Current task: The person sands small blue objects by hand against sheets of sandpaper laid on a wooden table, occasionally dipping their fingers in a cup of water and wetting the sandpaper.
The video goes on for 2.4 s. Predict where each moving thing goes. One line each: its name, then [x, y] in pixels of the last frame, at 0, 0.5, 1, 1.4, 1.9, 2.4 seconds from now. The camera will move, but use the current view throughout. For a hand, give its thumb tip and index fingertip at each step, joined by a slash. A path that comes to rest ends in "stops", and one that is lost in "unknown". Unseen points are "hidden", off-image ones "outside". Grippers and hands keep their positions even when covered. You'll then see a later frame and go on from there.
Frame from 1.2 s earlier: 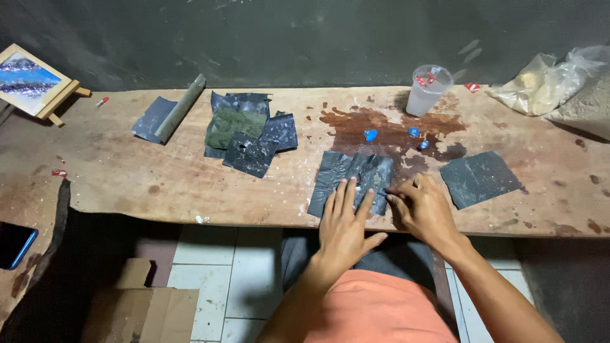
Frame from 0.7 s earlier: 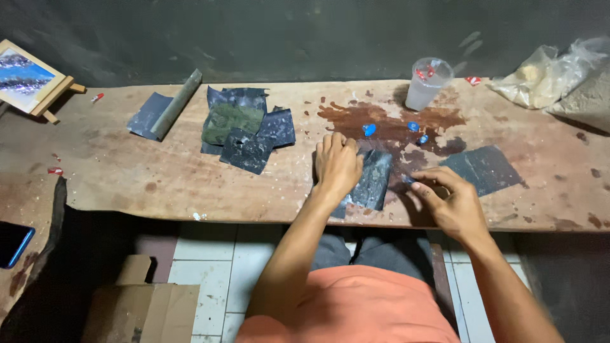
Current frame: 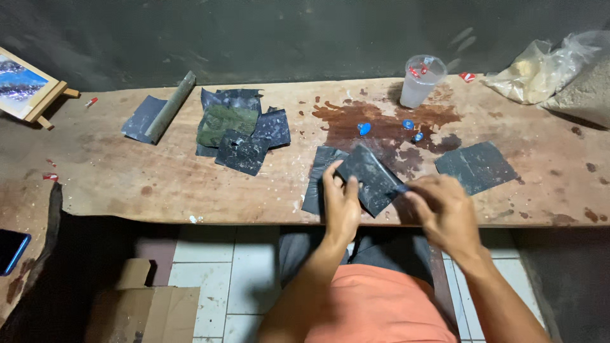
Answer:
small blue stone: [401, 189] [386, 186] [384, 199] [380, 203] [386, 187] [386, 177]
left hand: [354, 180]/[341, 161] [376, 211]/[363, 187] [377, 214]/[365, 188] [378, 226]/[367, 197] stops
right hand: [408, 196]/[408, 187] [388, 192]/[390, 185] [386, 205]/[386, 200] [382, 207]/[384, 202] [387, 194]/[390, 190] [389, 190]/[389, 184]

